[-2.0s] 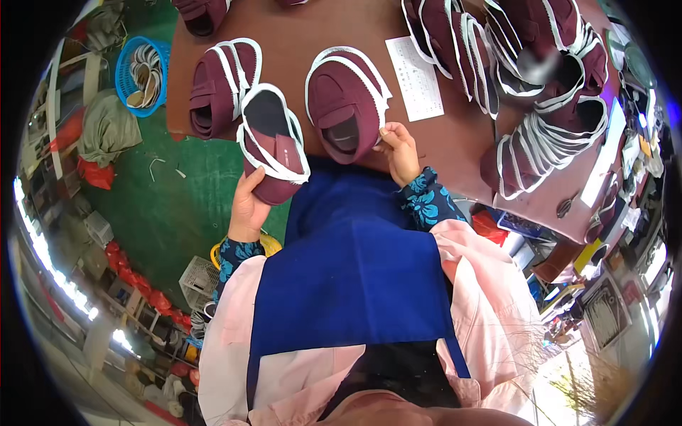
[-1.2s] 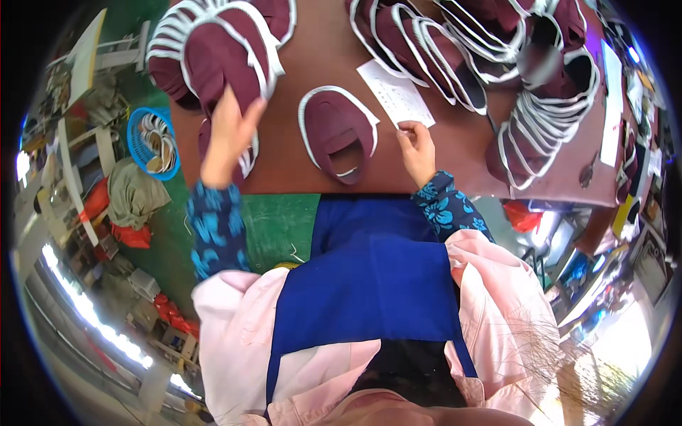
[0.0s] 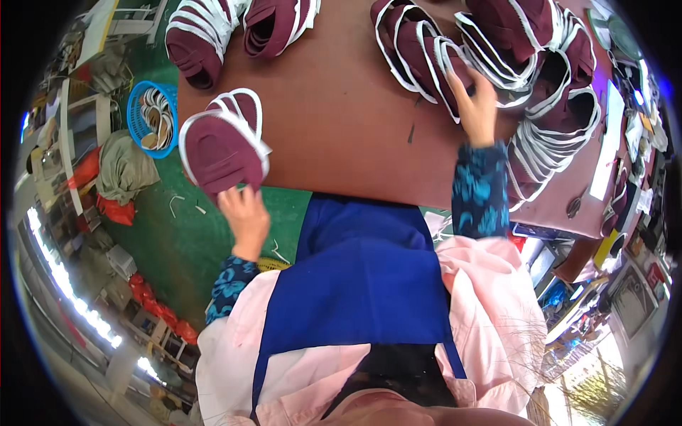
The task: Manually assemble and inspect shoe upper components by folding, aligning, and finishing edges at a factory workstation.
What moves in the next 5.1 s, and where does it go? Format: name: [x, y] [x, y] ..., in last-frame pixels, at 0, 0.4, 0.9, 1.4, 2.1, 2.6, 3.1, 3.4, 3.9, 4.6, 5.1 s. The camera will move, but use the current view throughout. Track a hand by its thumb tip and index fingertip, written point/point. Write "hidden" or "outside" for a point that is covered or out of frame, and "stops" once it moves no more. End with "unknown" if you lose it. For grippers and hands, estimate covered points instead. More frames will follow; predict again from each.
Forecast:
maroon shoe upper with white trim: [223, 154] [214, 143] stops
stack of maroon shoe uppers: [424, 55] [414, 47] [364, 102] [349, 121] [347, 144] [331, 149] [324, 150] [294, 161] [308, 160] [273, 3] [270, 9]
maroon shoe upper with white trim: hidden hidden hidden hidden hidden hidden hidden hidden [369, 126] [369, 126] [352, 106]
left hand: [258, 193]/[251, 188] [224, 183]/[214, 170] [297, 126]/[306, 119] [358, 179]/[345, 171] [309, 190]/[312, 180] [314, 193]/[314, 177] [326, 200]/[317, 181] [305, 193]/[299, 175] [319, 192]/[309, 171] [274, 34]/[253, 22] [352, 148]/[341, 139]
right hand: [451, 77]/[470, 69] [356, 7]/[397, 32] [332, 153]/[339, 113] [372, 160]/[354, 148] [380, 160]/[381, 160] [357, 172]/[353, 172] [350, 176]/[351, 174] [387, 147]/[392, 147] [380, 149]/[374, 150] [407, 155]/[410, 148] [521, 50]/[544, 54]

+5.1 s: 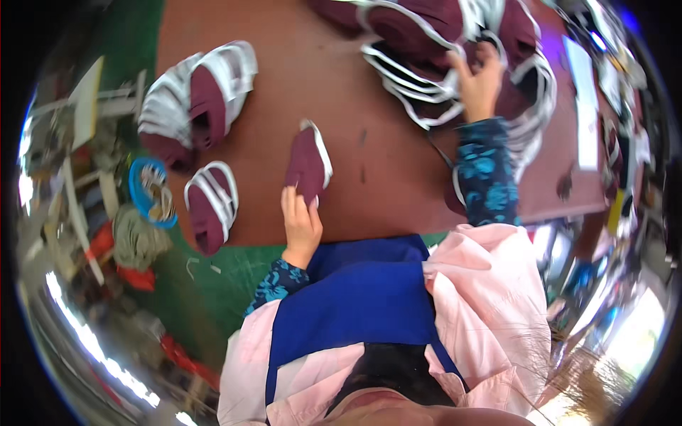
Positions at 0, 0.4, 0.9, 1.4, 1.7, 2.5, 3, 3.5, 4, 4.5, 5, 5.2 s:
maroon shoe upper with white trim: [309, 162] [202, 107] [212, 101] [212, 101] [212, 101] [212, 101] hidden hidden hidden hidden hidden hidden
thick stack of maroon shoe uppers: [416, 23] [419, 11] [412, 3] [355, 15] [309, 158] [315, 204] [308, 216] [304, 226] [302, 235] [288, 241] [276, 264] [289, 258]
left hand: [316, 200]/[305, 194] [218, 135]/[209, 131] [394, 81]/[396, 73] [358, 103]/[345, 70] [317, 175]/[316, 147] [299, 233]/[294, 232] [316, 255]/[311, 249] [327, 255]/[320, 244] [323, 264]/[313, 251] [312, 260]/[305, 247] [283, 277]/[281, 259] [310, 271]/[305, 255]
right hand: [452, 56]/[481, 48] [470, 37]/[474, 11] [439, 15]/[439, 12] [375, 30]/[381, 17] [355, 129]/[333, 126] [350, 216]/[357, 209] [349, 219]/[352, 215] [337, 245]/[339, 241] [338, 236]/[343, 235] [320, 244]/[322, 245] [341, 225]/[343, 227] [324, 247]/[325, 247]

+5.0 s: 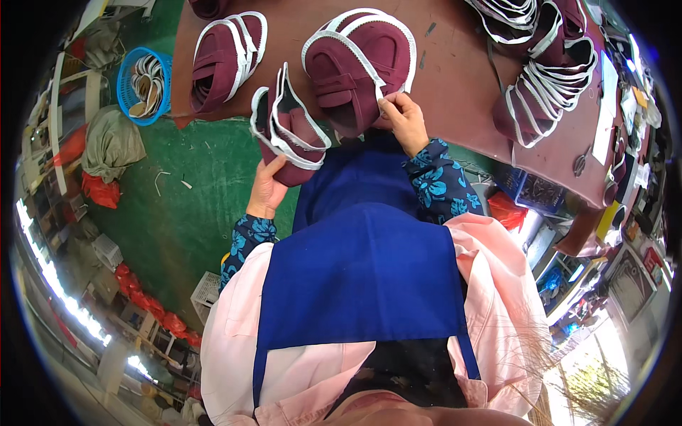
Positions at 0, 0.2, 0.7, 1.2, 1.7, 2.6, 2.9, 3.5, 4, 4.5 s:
thick stack of maroon shoe uppers: [288, 130] [318, 112] [320, 107] [320, 88] [316, 93] [309, 96] [186, 123] [214, 46] [214, 55] [214, 55]
maroon shoe upper with white trim: hidden hidden hidden hidden hidden hidden [355, 62] [352, 60] [336, 57] [340, 93]
small stack of maroon shoe uppers: hidden hidden hidden hidden hidden hidden hidden hidden [374, 50] [356, 55]
left hand: [287, 155]/[288, 136] [328, 150]/[325, 132] [347, 158]/[341, 149] [345, 133]/[340, 124] [342, 147]/[336, 131] [319, 129]/[322, 108] [200, 155]/[193, 136] [245, 67]/[222, 61] [334, 96]/[335, 91] [353, 126]/[344, 112]
right hand: [381, 102]/[381, 107] [358, 118]/[357, 120] [409, 89]/[410, 94] [386, 89]/[395, 81] [387, 81]/[389, 85] [368, 69]/[361, 63] [393, 62]/[387, 59] [391, 68]/[384, 73] [361, 89]/[356, 88] [382, 77]/[387, 80]

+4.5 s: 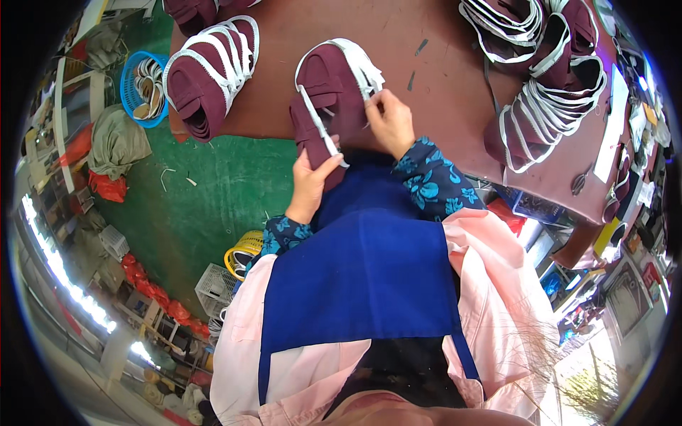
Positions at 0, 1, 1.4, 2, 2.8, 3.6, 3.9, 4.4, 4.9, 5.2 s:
maroon shoe upper with white trim: [317, 136] [332, 105] [287, 56] [287, 56] [287, 56] [287, 56] [287, 56] [287, 56] hidden hidden
small stack of maroon shoe uppers: [341, 83] [378, 89] [396, 95] [378, 99] [376, 114] [367, 107] [344, 18] outside stops
maroon shoe upper with white trim: hidden hidden hidden hidden hidden [417, 99] [402, 105] [333, 50] [290, 50] [290, 46]
left hand: [338, 155]/[330, 139] [350, 134]/[340, 116] [357, 109]/[341, 101] [361, 132]/[348, 119] [335, 151]/[340, 134] [387, 159]/[378, 137] [370, 68]/[350, 57] [362, 105]/[345, 98] [299, 88]/[289, 81] [303, 87]/[283, 72]
right hand: [369, 103]/[374, 106] [374, 102]/[374, 92] [423, 98]/[411, 93] [413, 105]/[394, 103] [423, 122]/[417, 127] [406, 120]/[399, 108] [424, 113]/[417, 99] [388, 65]/[378, 59] [519, 41]/[513, 33] [518, 45]/[517, 42]

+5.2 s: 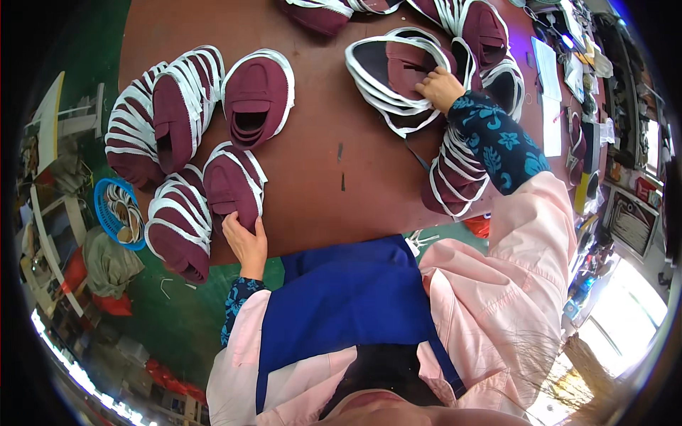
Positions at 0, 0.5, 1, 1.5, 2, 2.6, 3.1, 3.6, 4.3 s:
stack of maroon shoe uppers: [399, 79] [397, 87] [373, 168] [371, 178] [362, 187] [323, 225] [318, 225] [350, 200] [225, 200]
pair of nested maroon shoe uppers: hidden hidden hidden hidden hidden [406, 208] [397, 196] [412, 212] [412, 212]
left hand: [259, 219]/[239, 212] [285, 220]/[261, 210] [345, 199]/[335, 173] [375, 212]/[369, 211] [334, 250]/[324, 238] [343, 252]/[331, 239] [319, 244]/[309, 227] [366, 234]/[353, 220] [249, 224]/[229, 219]
right hand: [428, 92]/[426, 90] [415, 121]/[415, 115] [391, 186]/[377, 171] [391, 192]/[399, 182] [382, 212]/[387, 209] [394, 197]/[399, 195] [398, 191]/[400, 187] [385, 203]/[385, 203] [400, 180]/[399, 173]

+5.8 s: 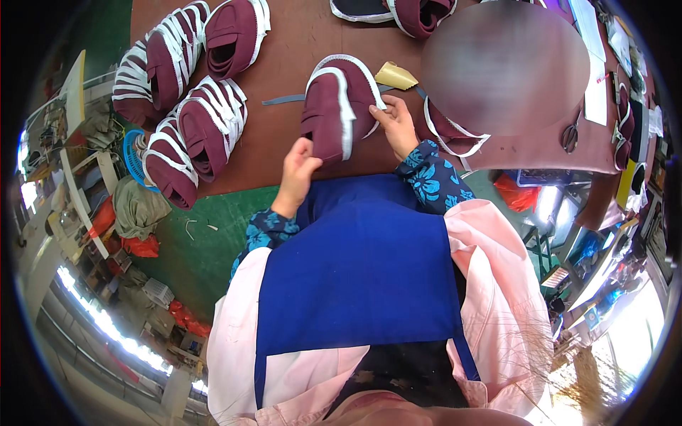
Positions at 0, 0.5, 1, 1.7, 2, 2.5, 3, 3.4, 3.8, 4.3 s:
pair of nested maroon shoe uppers: [339, 109] [300, 120] [201, 148] [204, 134] [193, 132] stops
gray fabric strap: [283, 100] [283, 100] [340, 148] [343, 126] stops
nested maroon shoe uppers: [422, 15] [422, 15] [416, 0] outside outside [304, 88] [300, 99] [313, 109] [312, 115] [197, 163]
left hand: [316, 159]/[313, 154] [337, 148]/[326, 132] [226, 175]/[211, 166] [233, 169]/[217, 171] [256, 135]/[248, 127] [306, 130]/[312, 125] [309, 126]/[317, 130] [309, 137]/[315, 135] [321, 154]/[317, 140] [261, 191]/[245, 175]
right hand: [375, 106]/[380, 99] [357, 105]/[349, 104] [362, 180]/[347, 163] [413, 30]/[429, 17] [361, 51]/[376, 51] [360, 101]/[369, 94] [341, 114]/[338, 114] [356, 107]/[358, 105] [353, 111]/[356, 105] [405, 18]/[395, 0]

